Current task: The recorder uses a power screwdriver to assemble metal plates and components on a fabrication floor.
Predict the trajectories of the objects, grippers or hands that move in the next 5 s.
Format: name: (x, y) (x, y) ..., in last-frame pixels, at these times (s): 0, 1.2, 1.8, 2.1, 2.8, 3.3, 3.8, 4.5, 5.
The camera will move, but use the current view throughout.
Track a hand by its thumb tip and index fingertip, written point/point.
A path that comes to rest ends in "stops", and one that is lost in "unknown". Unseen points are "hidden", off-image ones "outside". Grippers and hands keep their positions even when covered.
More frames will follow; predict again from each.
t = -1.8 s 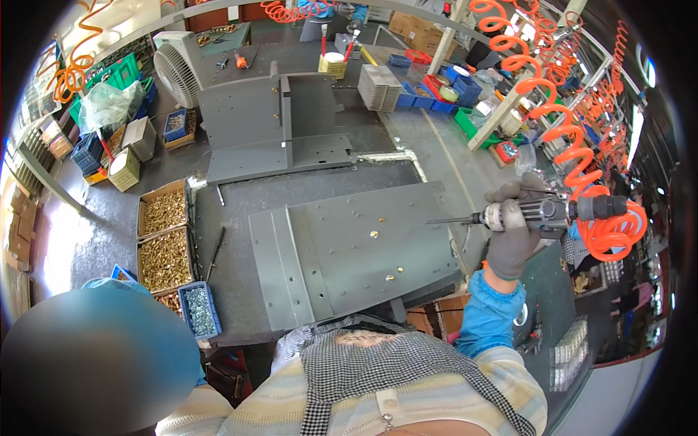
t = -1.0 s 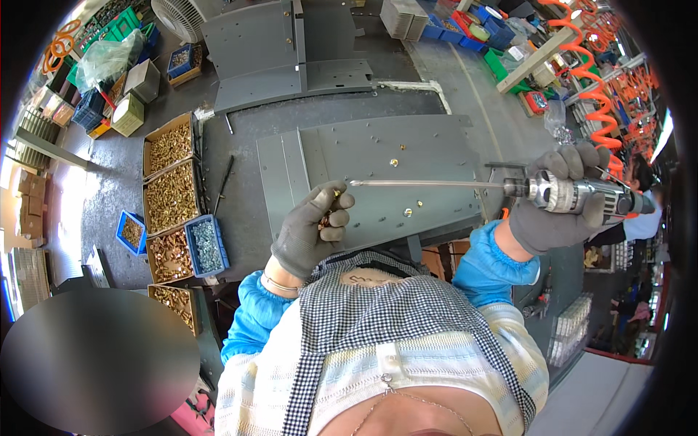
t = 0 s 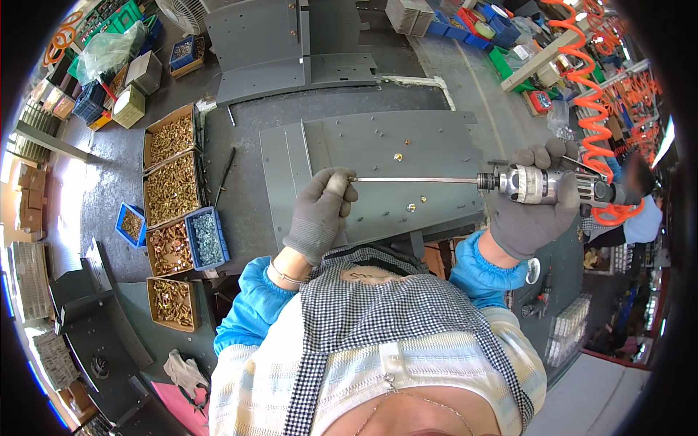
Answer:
pneumatic screwdriver: (549, 186) (514, 137) (471, 166) (413, 178) (347, 116) (287, 117) (503, 81) (515, 178) (510, 164)
gray metal plate with a rib: (371, 174) (371, 174) (363, 181) (362, 179) stops
gold bolt: (353, 179) (343, 166) (336, 194) (331, 193) stops
left hand: (342, 175)/(355, 177) (250, 194)/(259, 189) (298, 226)/(308, 219) (299, 226)/(308, 220) (301, 224)/(309, 219) (300, 221)/(309, 217) (251, 220)/(262, 209) (264, 211)/(286, 200) (272, 220)/(294, 207)
right hand: (571, 183)/(571, 145) (536, 127)/(536, 79) (485, 174)/(500, 76) (423, 202)/(417, 68) (324, 127)/(286, 34) (284, 156)/(272, 56) (553, 55)/outside (562, 189)/(552, 103) (540, 154)/(529, 93)

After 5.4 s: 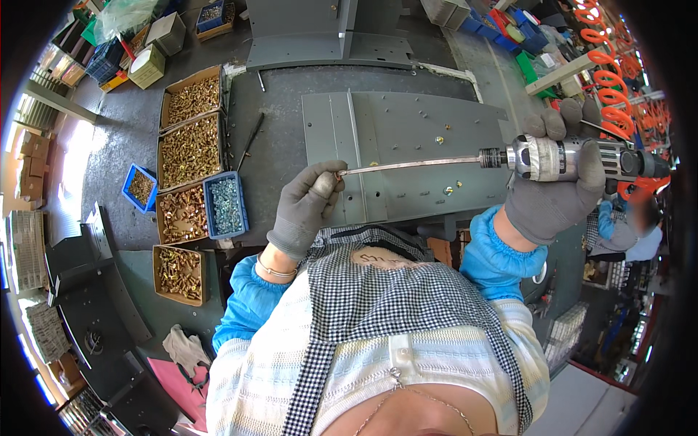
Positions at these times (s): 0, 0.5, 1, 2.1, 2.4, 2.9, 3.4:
pneumatic screwdriver: (563, 160) (556, 153) (552, 153) (573, 172) (559, 168) (562, 173) (542, 184)
copper-colored bolt: (338, 174) (335, 178) (347, 195) (323, 173) (337, 179) (343, 179) (344, 193)
handful of bolts: hidden hidden hidden (312, 196) (328, 200) (333, 200) hidden
left hand: (331, 176)/(342, 167) (324, 178)/(334, 164) (337, 217)/(335, 188) (310, 167)/(330, 160) (321, 164)/(343, 172) (333, 162)/(350, 174) (360, 201)/(361, 189)
right hand: (594, 161)/(589, 106) (584, 146)/(576, 103) (583, 149)/(575, 92) (609, 183)/(603, 127) (590, 176)/(591, 115) (593, 172)/(590, 112) (575, 189)/(587, 103)

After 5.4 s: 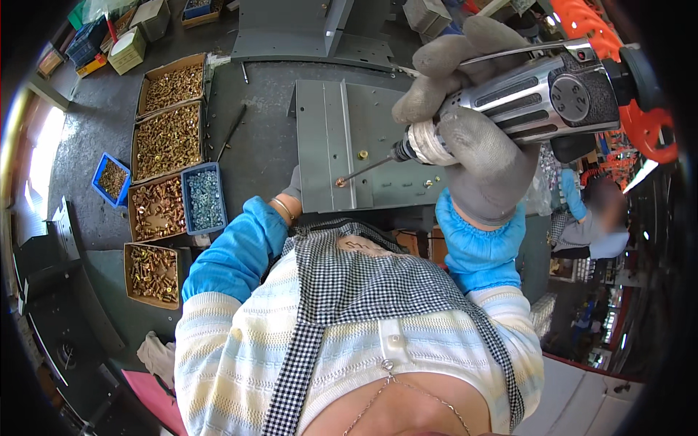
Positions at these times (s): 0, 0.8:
pneumatic screwdriver: (491, 118) (400, 78)
gray metal plate with a rib: (384, 147) (343, 185)
copper-colored bolt: (341, 182) (298, 219)
left hand: (329, 205)/(337, 178) (291, 182)/(294, 163)
right hand: (458, 125)/(462, 19) (427, 166)/(513, 57)

